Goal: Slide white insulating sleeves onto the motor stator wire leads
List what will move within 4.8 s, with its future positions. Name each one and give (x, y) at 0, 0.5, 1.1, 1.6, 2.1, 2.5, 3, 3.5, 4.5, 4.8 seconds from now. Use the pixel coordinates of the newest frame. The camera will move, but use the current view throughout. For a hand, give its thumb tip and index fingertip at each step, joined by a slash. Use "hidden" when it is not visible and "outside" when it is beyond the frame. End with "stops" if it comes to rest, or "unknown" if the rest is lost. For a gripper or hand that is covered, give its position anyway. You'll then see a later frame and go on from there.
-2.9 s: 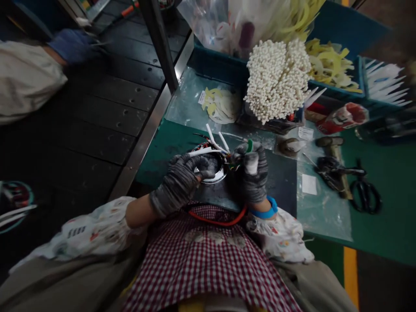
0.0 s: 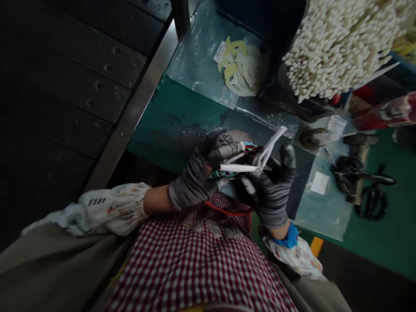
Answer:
motor stator with orange cable and white-sleeved leads: (235, 162) (244, 159) (225, 139) (221, 137) (225, 140) (229, 139) (230, 139) (230, 140) (224, 146) (224, 144)
thin white cable tie: hidden hidden hidden hidden (325, 107) (250, 175) (243, 171) (237, 168) (234, 162) hidden
left hand: (231, 174)/(243, 148) (231, 173)/(257, 149) (217, 148)/(225, 133) (207, 163)/(223, 155) (223, 163)/(228, 154) (228, 157)/(227, 154) (226, 158)/(228, 153) (229, 161)/(227, 156) (228, 161)/(232, 155) (229, 163)/(233, 154)
right hand: (245, 172)/(268, 147) (238, 171)/(245, 150) (237, 139)/(230, 129) (306, 92)/(322, 92) (361, 122)/(355, 114) (308, 185)/(312, 189) unknown

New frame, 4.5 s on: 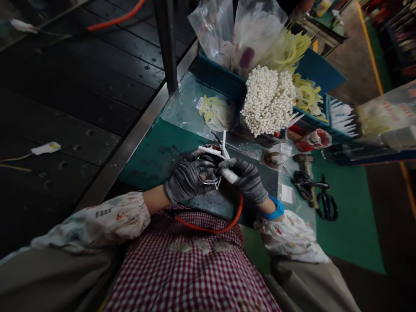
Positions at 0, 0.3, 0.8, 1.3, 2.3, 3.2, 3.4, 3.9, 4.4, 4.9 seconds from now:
thin white cable tie: (219, 182) hidden hidden hidden hidden (228, 157) (228, 156) (225, 156) (229, 157) (230, 157)
thin white cable tie: hidden hidden hidden hidden hidden (212, 166) (209, 160) (209, 184) stops
right hand: (219, 171)/(217, 169) (215, 187)/(214, 180) (213, 155)/(209, 153) (209, 160)/(202, 146) (279, 159)/(283, 160) (205, 176)/(207, 169) (206, 167)/(203, 167) (208, 174)/(205, 171) (212, 175)/(209, 172) (213, 183)/(209, 181)

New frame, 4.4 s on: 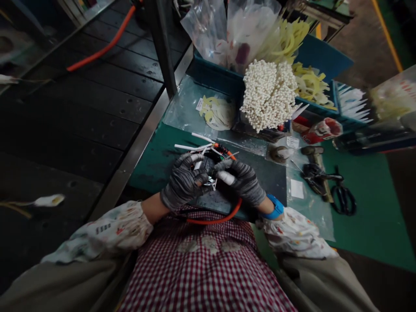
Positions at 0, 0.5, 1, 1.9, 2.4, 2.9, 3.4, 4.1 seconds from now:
motor stator with orange cable and white-sleeved leads: (209, 169) (210, 169) (210, 168) (206, 167) (207, 172) (208, 179) (204, 183) (225, 173)
thin white cable tie: (231, 155) (232, 155) (232, 155) hidden hidden (235, 196) (229, 201) (244, 180)
thin white cable tie: (214, 184) (214, 184) (215, 186) hidden hidden (212, 211) (220, 205) (230, 197)
left hand: (211, 183)/(209, 172) (212, 185)/(204, 176) (211, 185)/(207, 178) (188, 181)/(182, 160) unknown
right hand: (215, 174)/(213, 171) (217, 182)/(213, 181) (216, 177)/(212, 175) (283, 148)/(283, 148) unknown

